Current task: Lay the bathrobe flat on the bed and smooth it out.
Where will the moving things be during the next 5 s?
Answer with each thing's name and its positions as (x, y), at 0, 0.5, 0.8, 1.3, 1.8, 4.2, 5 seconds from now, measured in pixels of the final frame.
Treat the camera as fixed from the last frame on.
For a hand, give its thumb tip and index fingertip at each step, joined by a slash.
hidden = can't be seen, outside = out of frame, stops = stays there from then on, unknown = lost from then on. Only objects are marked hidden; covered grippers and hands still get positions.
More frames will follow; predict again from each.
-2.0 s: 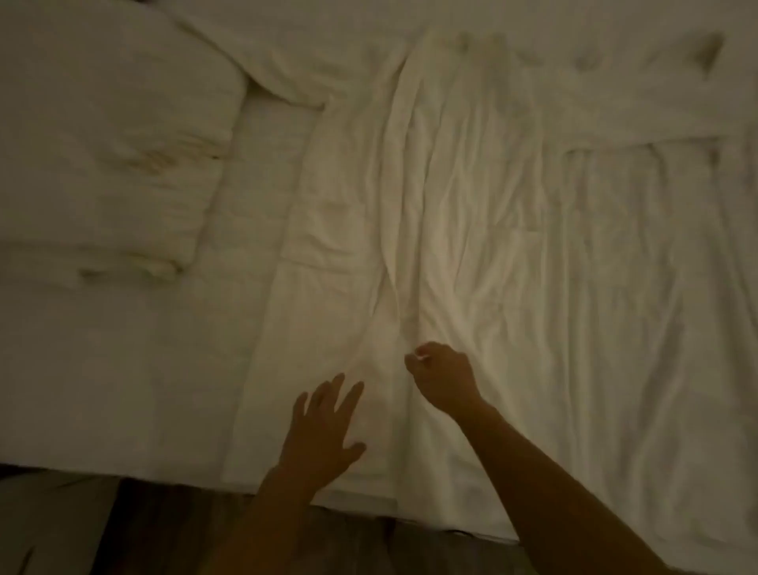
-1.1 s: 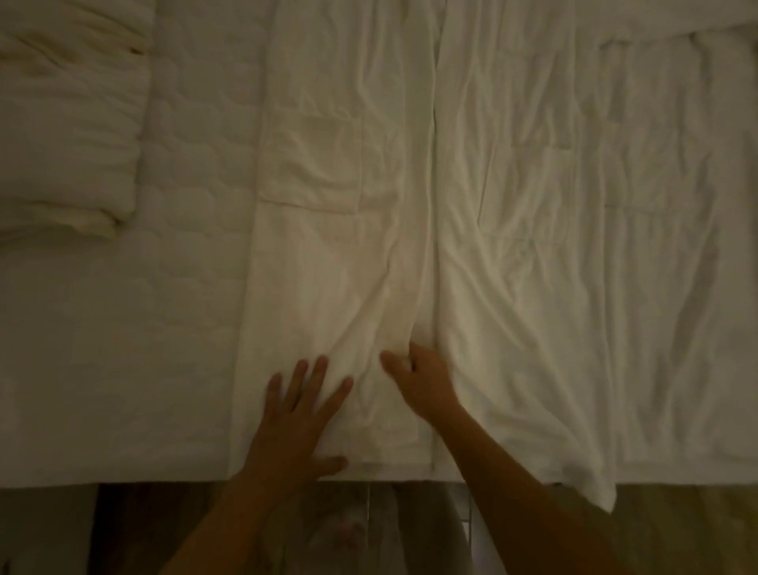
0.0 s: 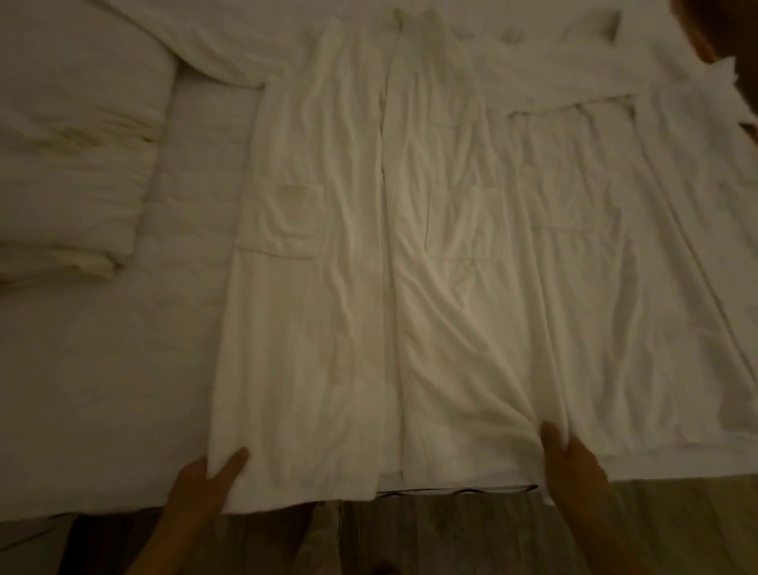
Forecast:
white bathrobe: (379, 231) (377, 242) (377, 242) (377, 205) (384, 210) (399, 182) (411, 140)
left hand: (247, 453)/(227, 462) (263, 420)/(206, 406) (397, 230)/(380, 226) (409, 82)/(390, 91) (413, 91)/(403, 100) (397, 238)/(383, 232) (410, 56)/(397, 69)
right hand: (550, 423)/(562, 443) (532, 429)/(570, 405) (448, 257)/(469, 234) (429, 132)/(445, 114) (431, 147)/(449, 124) (433, 150)/(436, 126) (492, 146)/(493, 134)

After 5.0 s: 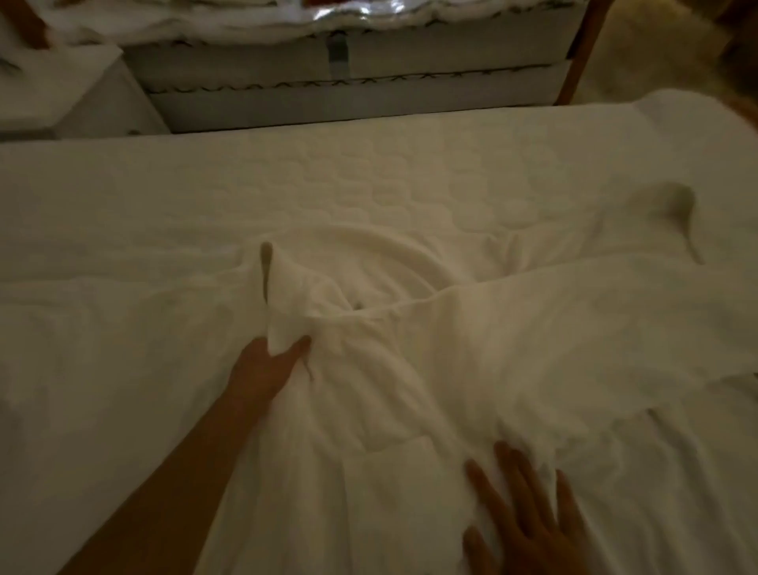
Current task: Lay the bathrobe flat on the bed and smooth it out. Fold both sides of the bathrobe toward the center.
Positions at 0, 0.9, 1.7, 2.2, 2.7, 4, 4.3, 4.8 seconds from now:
white bathrobe: (308, 498) (397, 474) (449, 450) (349, 442) (276, 437) (140, 391) (133, 401) (134, 444)
left hand: (307, 333)/(295, 341) (375, 263)/(349, 243) (454, 262)/(450, 260) unknown
right hand: (473, 523)/(479, 464) (470, 526)/(473, 471) outside unknown

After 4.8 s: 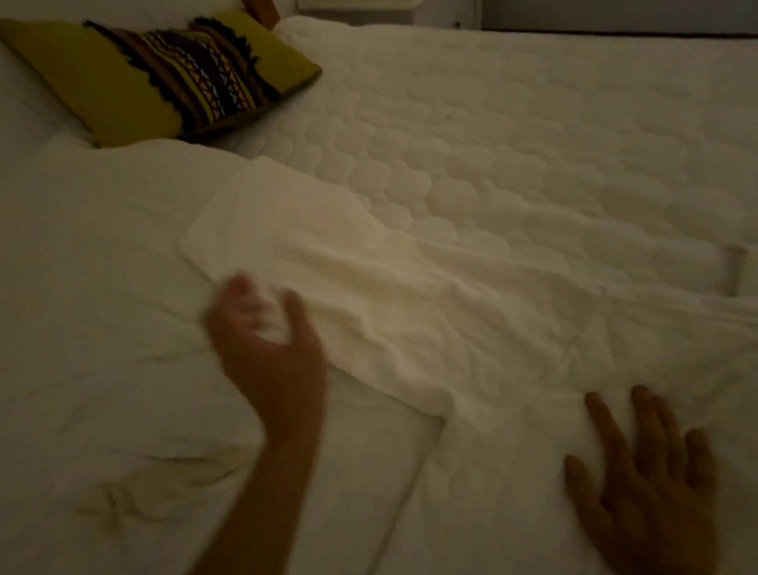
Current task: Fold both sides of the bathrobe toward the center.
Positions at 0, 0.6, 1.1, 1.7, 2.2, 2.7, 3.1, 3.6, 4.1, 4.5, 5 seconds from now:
white bathrobe: (545, 474) (551, 539) outside outside hidden outside outside stops
left hand: (287, 304)/(244, 296) (458, 413)/(447, 441) (461, 390)/(453, 421) unknown
right hand: (571, 452)/(601, 397) (574, 463)/(599, 399) (583, 462)/(611, 400) unknown

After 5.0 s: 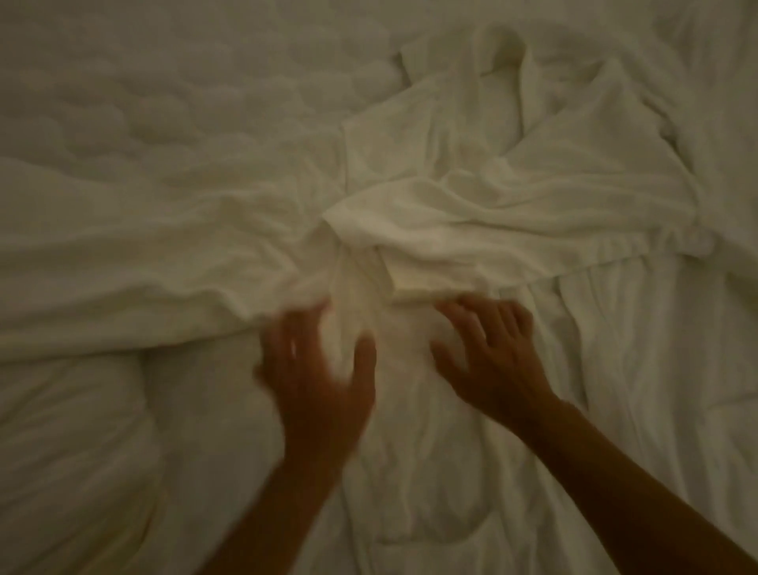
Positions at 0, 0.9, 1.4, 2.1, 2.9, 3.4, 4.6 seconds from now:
white bathrobe: (568, 379) (533, 348) (507, 371) (296, 291) (378, 271) (445, 286) (429, 267)
left hand: (367, 333)/(323, 294) (313, 160)/(311, 175) (230, 199)/(214, 207) outside outside outside (238, 210)/(219, 176)
right hand: (434, 342)/(444, 298) (395, 287)/(386, 274) (360, 326)/(367, 282) (137, 374)/(166, 275) (432, 83)/(426, 71) (401, 113)/(406, 109) (354, 65)/(384, 86)

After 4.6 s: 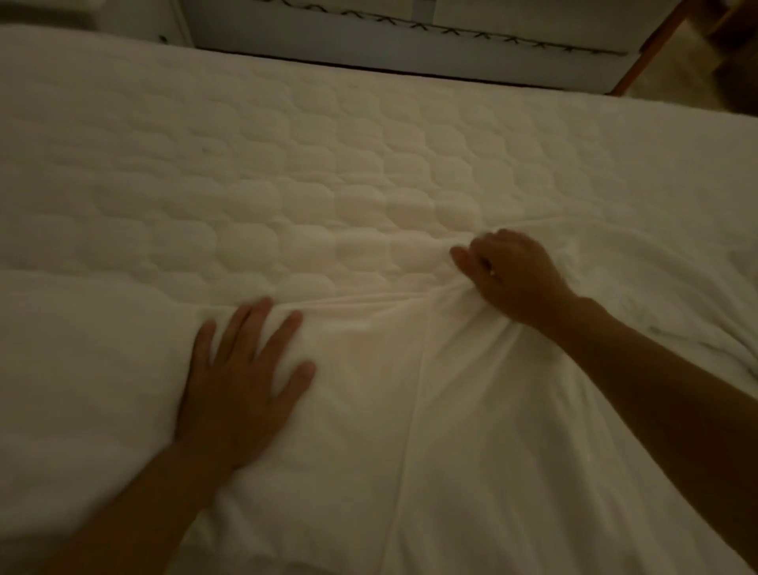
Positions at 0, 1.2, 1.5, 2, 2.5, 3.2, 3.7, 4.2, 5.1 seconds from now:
white bathrobe: (497, 474) outside outside outside outside outside outside outside outside
left hand: (304, 365)/(292, 316) (319, 329)/(314, 275) (577, 348)/(597, 304) (586, 340)/(584, 299) outside outside outside unknown
right hand: (460, 248)/(483, 272) (489, 447)/(533, 385) (489, 421)/(525, 378) (491, 419)/(526, 376) outside outside unknown

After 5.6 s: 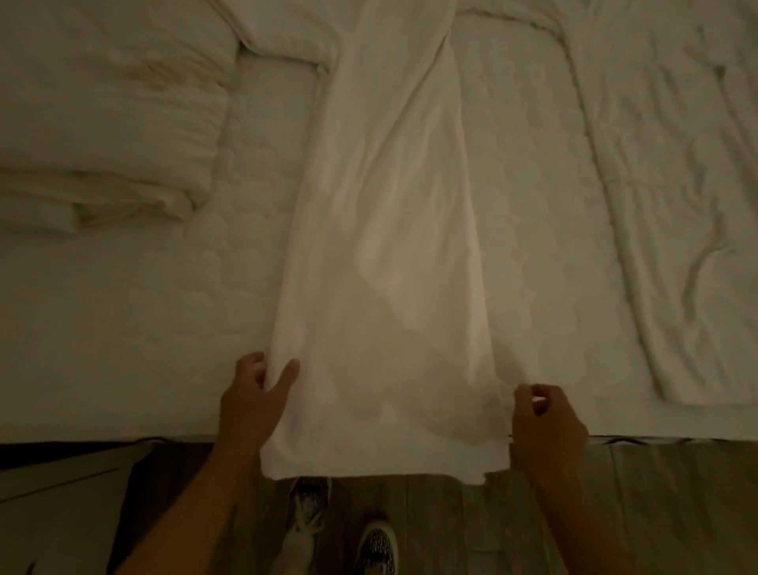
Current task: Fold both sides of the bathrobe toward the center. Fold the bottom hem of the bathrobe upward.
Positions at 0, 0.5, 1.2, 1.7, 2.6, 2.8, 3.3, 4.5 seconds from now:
white bathrobe: (385, 202) (397, 225) (391, 215) (391, 215) (391, 215) (391, 215) (391, 215) (395, 178)
left hand: (298, 360)/(267, 354) (320, 382)/(309, 400) (311, 370)/(268, 375) (384, 116)/(377, 90) (393, 94)/(388, 71) (362, 184)/(362, 161) (352, 426)/(338, 387) (236, 88)/(256, 131)
right hand: (522, 384)/(527, 388) (514, 392)/(510, 408) (474, 330)/(515, 289) (379, 138)/(394, 112) (400, 110)/(420, 81) (404, 188)/(421, 160) (422, 418)/(432, 375) (575, 108)/(558, 127)

